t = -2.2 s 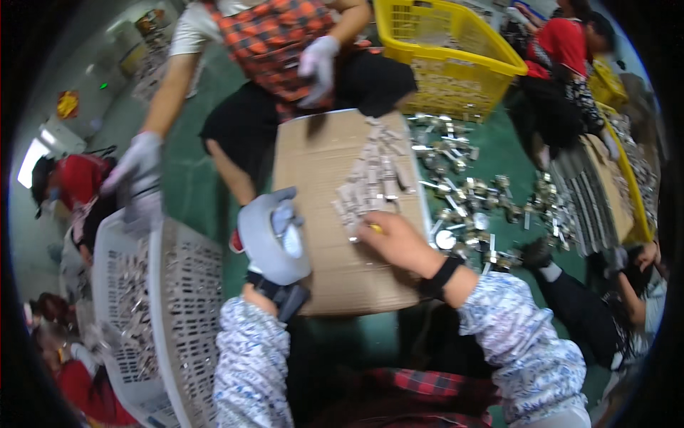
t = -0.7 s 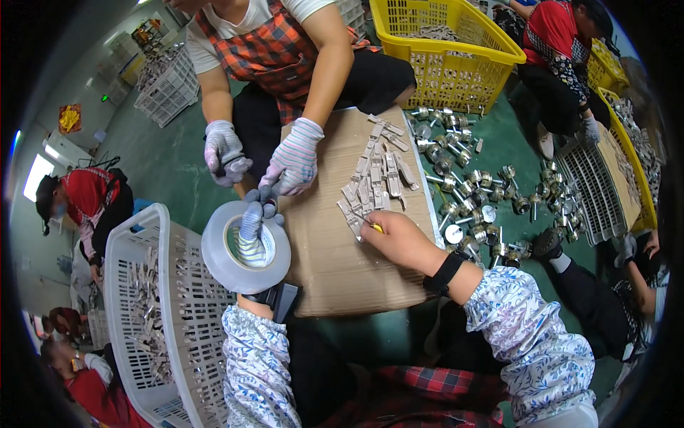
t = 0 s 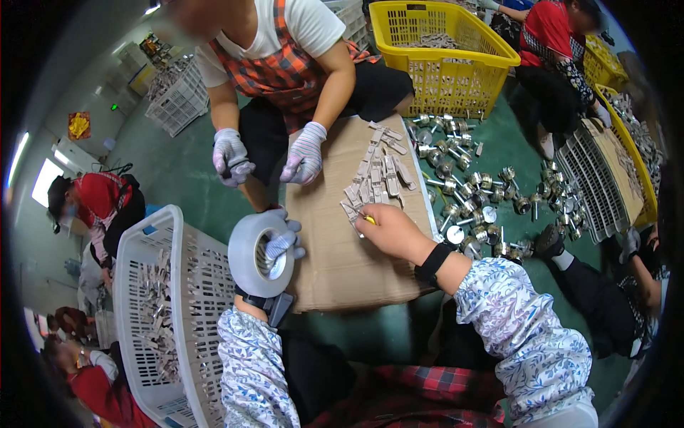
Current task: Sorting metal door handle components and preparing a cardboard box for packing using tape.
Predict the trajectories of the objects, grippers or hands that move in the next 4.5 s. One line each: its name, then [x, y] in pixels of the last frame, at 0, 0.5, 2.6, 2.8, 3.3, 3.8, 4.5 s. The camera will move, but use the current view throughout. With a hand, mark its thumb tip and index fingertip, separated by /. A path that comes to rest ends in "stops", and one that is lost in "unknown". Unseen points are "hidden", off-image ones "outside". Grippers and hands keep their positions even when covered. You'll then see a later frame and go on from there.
roll of clear tape: [262, 255] [278, 326] [308, 333] [308, 332] [312, 332] [297, 335] [295, 336]
yellow utility knife: [368, 218] [354, 238] hidden [345, 274] [349, 287] hidden hidden
left hand: [289, 235]/[280, 213] [292, 302]/[296, 295] [293, 303]/[305, 308] [291, 304]/[304, 307] [297, 304]/[307, 307] [291, 306]/[298, 305] [282, 313]/[292, 306]
right hand: [356, 222]/[360, 224] [345, 245]/[352, 245] unknown

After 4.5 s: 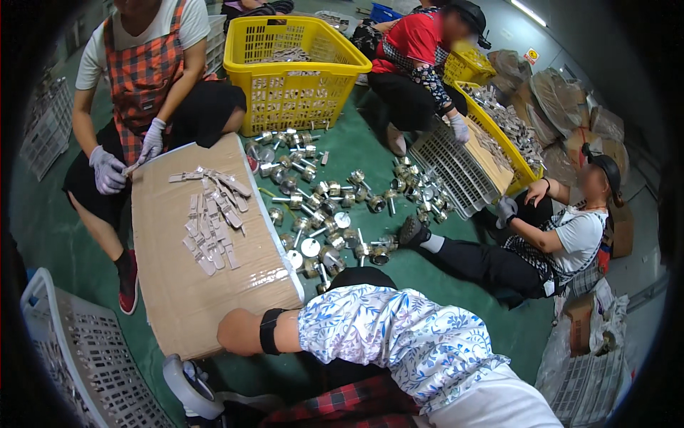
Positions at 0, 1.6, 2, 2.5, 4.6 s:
right hand: [236, 347]/[240, 343] [234, 323]/[235, 320] [246, 295]/[248, 294] [252, 308]/[250, 299] unknown

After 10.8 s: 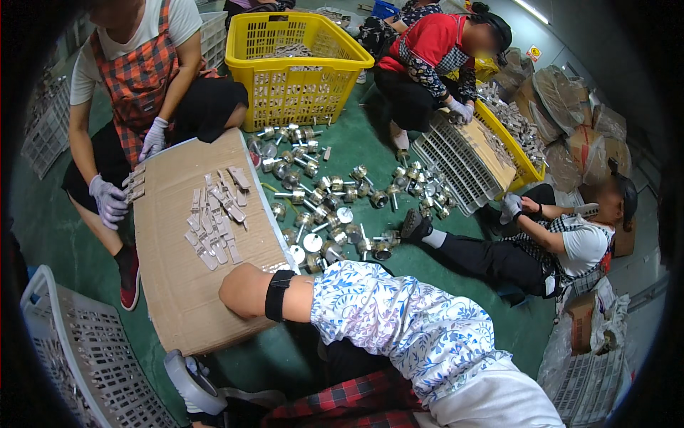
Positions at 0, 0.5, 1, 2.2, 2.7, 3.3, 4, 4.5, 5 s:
yellow utility knife: hidden hidden hidden [181, 266] [212, 223] [292, 163] [242, 328] [244, 342] [243, 340]

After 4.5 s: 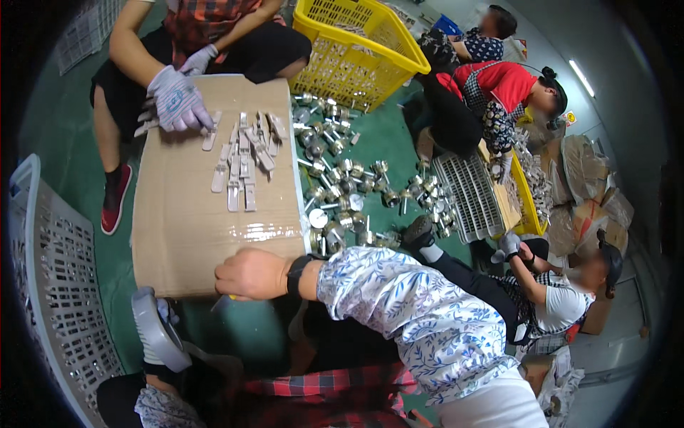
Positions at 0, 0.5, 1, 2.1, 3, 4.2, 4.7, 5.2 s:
roll of clear tape: [159, 330] [165, 329] [165, 329] [164, 328] [168, 327] [174, 329] stops

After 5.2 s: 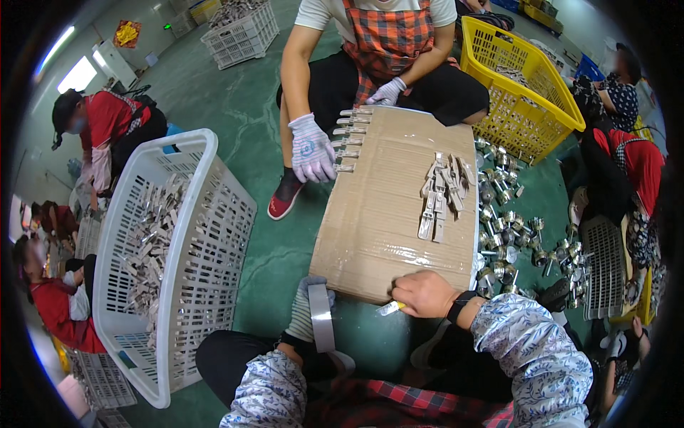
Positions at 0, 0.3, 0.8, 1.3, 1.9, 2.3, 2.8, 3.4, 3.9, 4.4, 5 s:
roll of clear tape: [321, 317] [320, 317] [321, 316] [330, 313] [341, 303] [340, 301] [339, 301] [324, 312] [314, 313] [310, 309] [308, 308]
yellow utility knife: [395, 306] [395, 307] [395, 307] [403, 305] [407, 298] [405, 298] [405, 298] [394, 305] [391, 305] [387, 304] [385, 304]
left hand: [315, 283]/[321, 281] [314, 282]/[321, 281] [313, 279]/[321, 281] [315, 275]/[327, 283] [325, 276]/[340, 276] [324, 274]/[338, 274] [324, 275]/[336, 274] [317, 279]/[324, 279] [312, 278]/[316, 277] [303, 275]/[310, 277] [302, 275]/[309, 275]

